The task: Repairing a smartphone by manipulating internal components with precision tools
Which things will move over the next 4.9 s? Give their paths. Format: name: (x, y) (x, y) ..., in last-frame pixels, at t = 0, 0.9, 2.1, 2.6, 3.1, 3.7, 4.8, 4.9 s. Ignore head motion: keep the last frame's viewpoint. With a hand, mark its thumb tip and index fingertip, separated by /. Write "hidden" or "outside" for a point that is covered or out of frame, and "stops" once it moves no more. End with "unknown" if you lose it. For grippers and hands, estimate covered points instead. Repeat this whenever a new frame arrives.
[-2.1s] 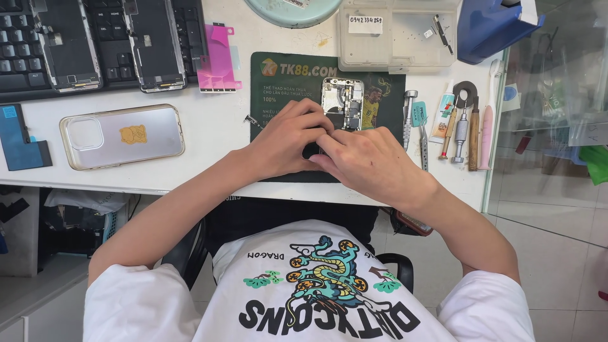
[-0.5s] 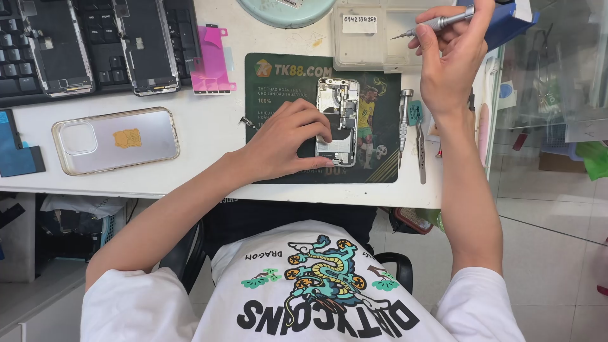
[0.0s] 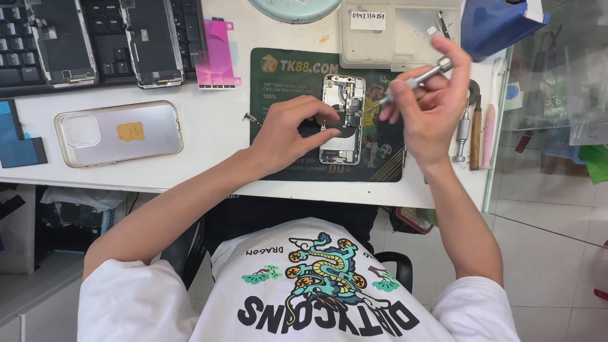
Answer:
silver precision screwdriver: (410, 85) (367, 97) (365, 100) (360, 102) (350, 146) (345, 145) (399, 124) (400, 124)
left hand: (338, 132)/(336, 122) (339, 133)/(332, 133) (339, 134)/(329, 134) (339, 137)/(332, 128) (329, 145)/(339, 130) (328, 145)/(339, 130) (331, 168)/(333, 148) (333, 169)/(333, 149)
right hand: (395, 77)/(432, 45) (353, 94)/(380, 61) (350, 98)/(375, 65) (343, 103)/(369, 67) (335, 152)/(354, 120) (330, 149)/(343, 120) (382, 126)/(424, 92) (385, 126)/(426, 94)

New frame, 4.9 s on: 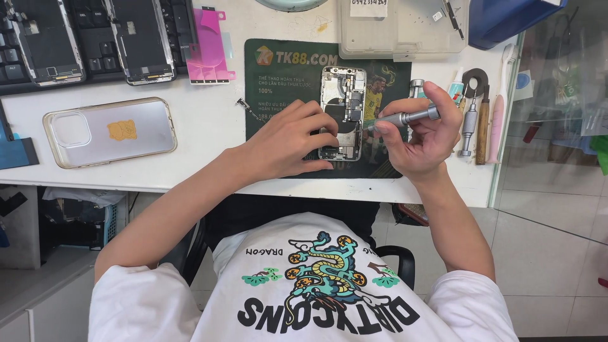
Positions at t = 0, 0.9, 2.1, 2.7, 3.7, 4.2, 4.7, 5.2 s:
silver precision screwdriver: (403, 119) (396, 119) (501, 79) (359, 161) (353, 167) (353, 169) (395, 161) (476, 126)
left hand: (332, 166)/(332, 145) (349, 131)/(350, 131) (322, 114)/(310, 118) (329, 159)/(335, 154) (330, 160)/(334, 152) (324, 158)/(333, 143) (324, 161)/(330, 148) (261, 63)/(265, 55)
right hand: (386, 121)/(431, 86) (382, 119)/(425, 86) (513, 53)/(540, 15) (354, 154)/(348, 146) (349, 157)/(344, 149) (350, 160)/(344, 149) (379, 149)/(375, 138) (461, 93)/(458, 91)

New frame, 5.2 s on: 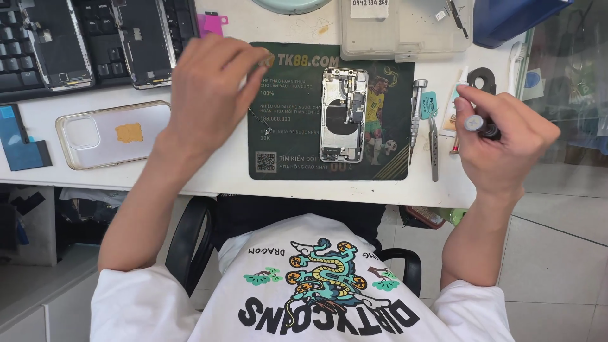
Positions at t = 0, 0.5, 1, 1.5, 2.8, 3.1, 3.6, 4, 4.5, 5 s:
silver precision screwdriver: (481, 126) (481, 138) (461, 143) (401, 181) (399, 180) (396, 176) (386, 177) (386, 175) (442, 162) (355, 126)
thin metal bracket strip: (257, 122) (257, 122) (276, 127) hidden (347, 167) (345, 163) (343, 162) (341, 154) (337, 157) hidden
left hand: (262, 65)/(265, 58) (261, 112)/(271, 106) (264, 119)/(259, 121) (330, 178)/(333, 177) (321, 176)/(326, 174) (320, 171)/(324, 170) (322, 172)/(328, 171) (321, 163)/(327, 162) (316, 170)/(317, 170) (325, 176)/(326, 179)
right hand: (464, 93)/(461, 91) (468, 107)/(464, 104) (449, 114)/(440, 114) (369, 159)/(362, 159) (365, 169)/(363, 174) (365, 165)/(363, 169) (359, 163)/(357, 168) (358, 160)/(357, 164) (476, 146)/(421, 133) (341, 135)/(365, 92)

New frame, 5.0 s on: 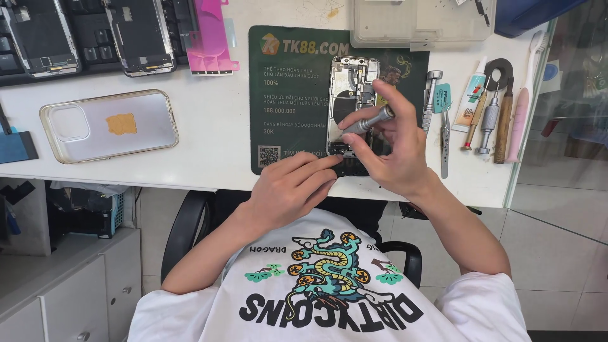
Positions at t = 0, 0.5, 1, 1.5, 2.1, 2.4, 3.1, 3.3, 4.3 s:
silver precision screwdriver: (367, 123) (357, 129) (353, 136) (337, 149) hidden hidden hidden hidden (432, 135)
right hand: (351, 132)/(380, 86) (347, 137)/(362, 98) (343, 141)/(356, 104) (327, 148)/(349, 149) (326, 145)/(327, 130) (317, 155)/(323, 120) (338, 147)/(312, 131) (336, 149)/(323, 127) (418, 129)/(435, 134)

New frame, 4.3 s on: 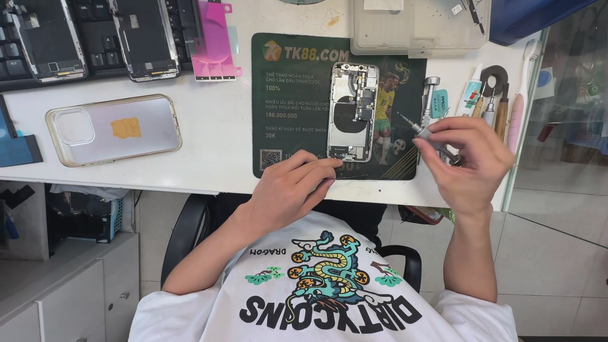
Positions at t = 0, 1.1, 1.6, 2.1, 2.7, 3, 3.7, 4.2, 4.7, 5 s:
silver precision screwdriver: (429, 139) hidden (390, 170) (376, 170) (424, 162) (404, 152) (387, 154) (386, 154) stops
thin metal bracket strip: hidden (351, 173) (349, 159) (348, 162) (347, 158) stops
left hand: (331, 176)/(328, 179) (327, 174)/(333, 176) (328, 159)/(334, 161) (330, 166)/(336, 159) (332, 155)/(331, 157) stops
right hand: (415, 133)/(432, 138) (419, 152)/(399, 126) (368, 155)/(363, 157) (368, 162)/(365, 163) (411, 157)/(405, 128) (391, 155)/(402, 146) (376, 158)/(399, 129) (375, 158)/(398, 131) stops

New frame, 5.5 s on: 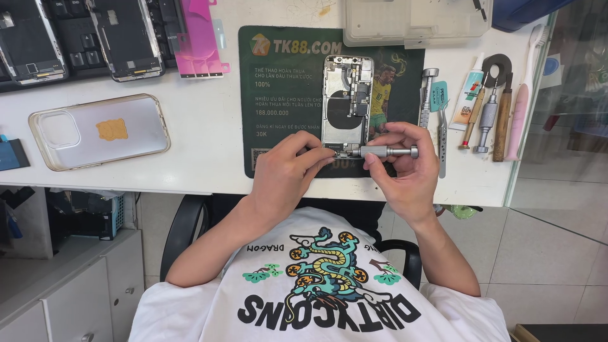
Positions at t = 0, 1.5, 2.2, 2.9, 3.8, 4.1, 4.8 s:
silver precision screwdriver: (379, 151) (378, 151) (378, 151) (378, 151) (408, 148) (426, 152) (360, 176)
left hand: (326, 154)/(331, 156) (325, 155)/(330, 156) (327, 156)/(330, 156) (327, 155)/(330, 156) (326, 155)/(332, 147) (321, 166)/(330, 166) (317, 160)/(332, 160)
right hand: (369, 155)/(391, 126) (369, 154)/(389, 126) (370, 156)/(390, 128) (369, 155)/(388, 136) (396, 151)/(440, 111) (436, 150)/(455, 99) (360, 160)/(353, 156)

